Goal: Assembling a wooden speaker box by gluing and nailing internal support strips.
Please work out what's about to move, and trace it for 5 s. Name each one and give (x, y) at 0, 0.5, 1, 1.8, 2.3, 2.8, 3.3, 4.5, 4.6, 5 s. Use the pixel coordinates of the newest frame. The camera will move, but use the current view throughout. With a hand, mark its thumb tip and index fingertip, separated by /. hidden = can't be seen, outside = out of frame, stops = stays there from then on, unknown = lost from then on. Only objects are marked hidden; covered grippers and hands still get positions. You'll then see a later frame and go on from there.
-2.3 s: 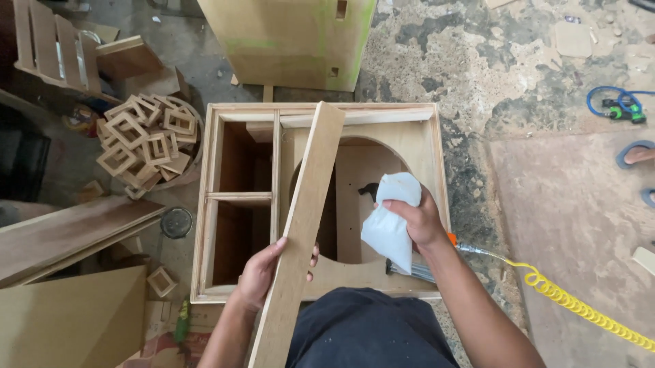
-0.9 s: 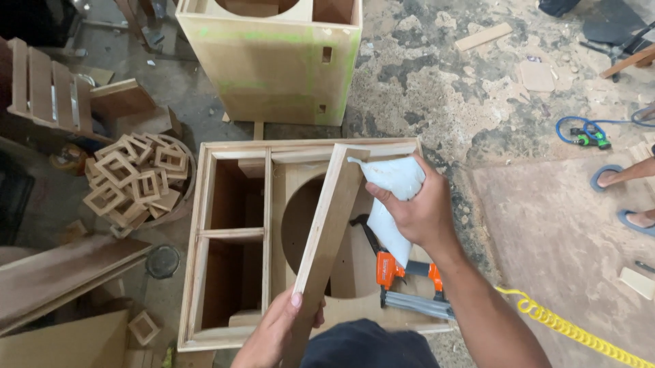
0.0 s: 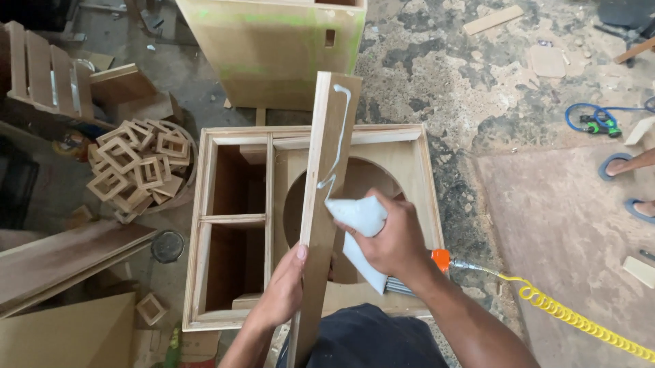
long plywood strip: (320, 215) (309, 176) (297, 176) (301, 170) (280, 186) (239, 185) (239, 182) (230, 196) (232, 193) (289, 180)
white plastic glue bag: (362, 233) (347, 273) (351, 297) (362, 273) (377, 304) (382, 300) (371, 296) (389, 268) (387, 259) (352, 160)
left hand: (302, 245)/(334, 263) (300, 226)/(328, 212) (284, 210)/(332, 215) (290, 204)/(333, 199) (241, 172)/(292, 154) (189, 164)/(238, 143) (201, 173)/(241, 158) (193, 175)/(237, 154) (197, 172)/(249, 156) (265, 198)/(298, 214)
right hand: (336, 221)/(366, 221) (330, 260)/(347, 260) (327, 287)/(345, 287) (335, 262)/(357, 264) (348, 313)/(373, 303) (364, 311)/(376, 303) (360, 308)/(366, 295) (393, 254)/(382, 252) (391, 231)/(376, 244) (355, 120)/(356, 153)

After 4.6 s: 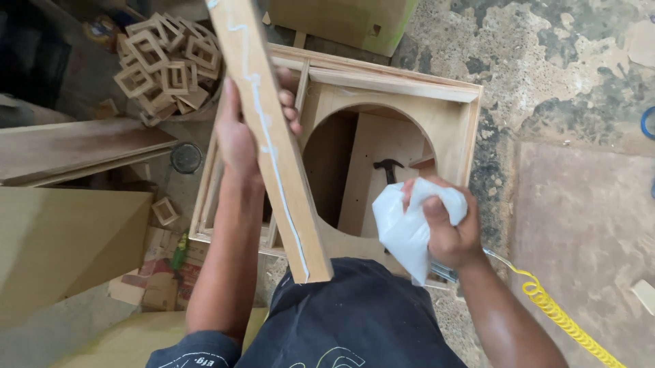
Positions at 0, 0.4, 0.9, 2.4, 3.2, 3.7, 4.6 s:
long plywood strip: (261, 112) (325, 112) (340, 134) (332, 110) (288, 74) (268, 71) (320, 162)
white plastic glue bag: (413, 223) (406, 102) (435, 59) (367, 200) (357, 241) (395, 293) (533, 158)
left hand: (227, 78)/(287, 73) (296, 126)/(326, 153) (306, 151)/(328, 184) (305, 69)/(344, 102) (250, 17)/(307, 38) (231, 47)/(246, 40) (287, 188)/(280, 197)
right hand: (429, 194)/(404, 205) (426, 52)/(413, 95) outside/(438, 60) (346, 191)/(359, 198) (337, 263)/(356, 258) (399, 255)/(378, 268) (496, 162)/(550, 85)

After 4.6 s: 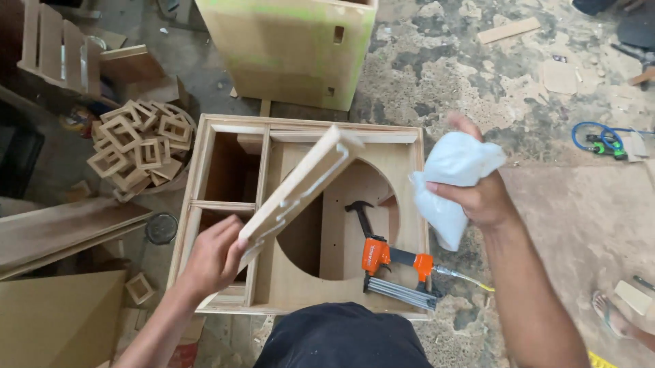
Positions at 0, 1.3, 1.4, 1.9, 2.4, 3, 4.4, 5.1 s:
long plywood strip: (278, 213) (300, 238) (300, 237) (295, 237) (278, 222) (248, 247) (247, 246) (357, 227)
white plastic glue bag: (451, 184) (433, 197) (433, 198) (436, 197) (441, 171) (387, 165) (384, 162) (387, 167)
orange pneumatic nail gun: (397, 269) (397, 269) (397, 269) (397, 269) (397, 269) (397, 269) (397, 269) (443, 285)
left hand: (248, 240)/(245, 251) (260, 264)/(262, 251) (259, 263)/(262, 250) (256, 264)/(262, 248) (239, 260)/(244, 256) (219, 281)/(226, 287) (222, 280)/(223, 289) (335, 249)/(326, 251)
right hand: (424, 191)/(449, 126) (425, 192)/(446, 184) (424, 193)/(445, 184) (436, 193)/(448, 187) (426, 159)/(436, 146) (389, 154)/(404, 157) (392, 165)/(413, 158) (446, 298)/(452, 292)

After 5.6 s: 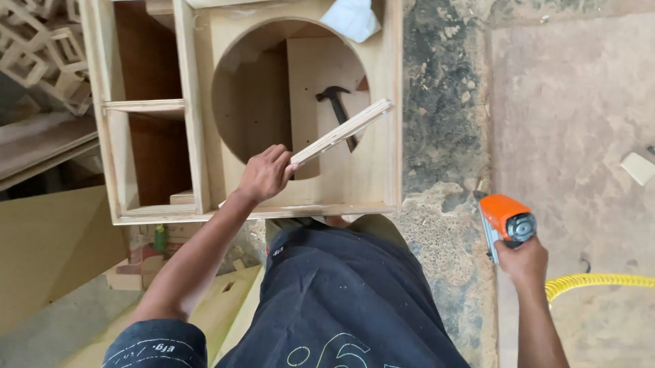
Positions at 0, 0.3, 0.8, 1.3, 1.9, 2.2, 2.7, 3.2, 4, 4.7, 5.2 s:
long plywood strip: (310, 152) (305, 172) (303, 198) (298, 205) (295, 208) (294, 209) (292, 205) (291, 209) (290, 217) stops
orange pneumatic nail gun: (506, 227) (485, 253) (488, 257) (484, 266) (483, 259) (482, 244) (471, 217) (420, 164) (389, 164) (378, 152) (372, 155)
left hand: (296, 165)/(288, 162) (297, 180)/(288, 176) (305, 202)/(295, 198) (306, 208)/(295, 204) (314, 224)/(303, 202) (344, 210)/(329, 206) (388, 202)/(380, 197) (389, 199)/(382, 195) (385, 198)/(379, 192) (386, 199)/(375, 192) (380, 199)/(371, 187)
right hand: (499, 241)/(513, 241) (482, 270)/(494, 267) (485, 276)/(496, 270) (478, 286)/(491, 281) (477, 275)/(491, 272) (471, 245)/(478, 252) (472, 239)/(471, 230) (425, 173)/(433, 181) (389, 169)/(400, 178) (378, 161)/(389, 166) (374, 163)/(382, 170)

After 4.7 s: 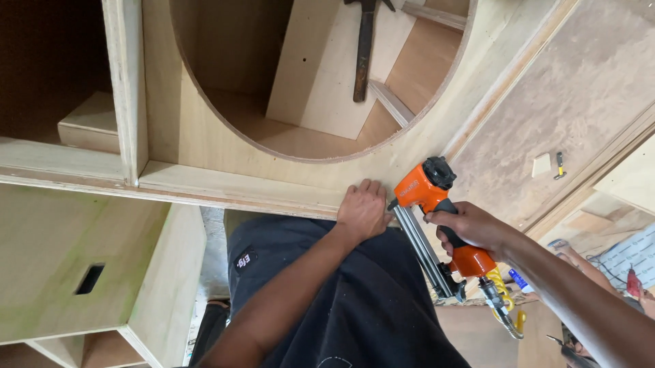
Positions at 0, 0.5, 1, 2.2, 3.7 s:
long plywood strip: (266, 191) (266, 191) (271, 190) (252, 183) (252, 183)
orange pneumatic nail gun: (438, 225) (423, 210) (422, 213) (207, 165) (213, 152)
left hand: (391, 217)/(380, 199) (386, 216)/(379, 194) (385, 217)/(380, 197) (142, 184)/(127, 163) (156, 187)/(130, 159)
right hand: (424, 218)/(436, 234) (412, 205)/(417, 215) (410, 208)/(417, 217) (206, 160)/(215, 172) (209, 153)/(210, 158)

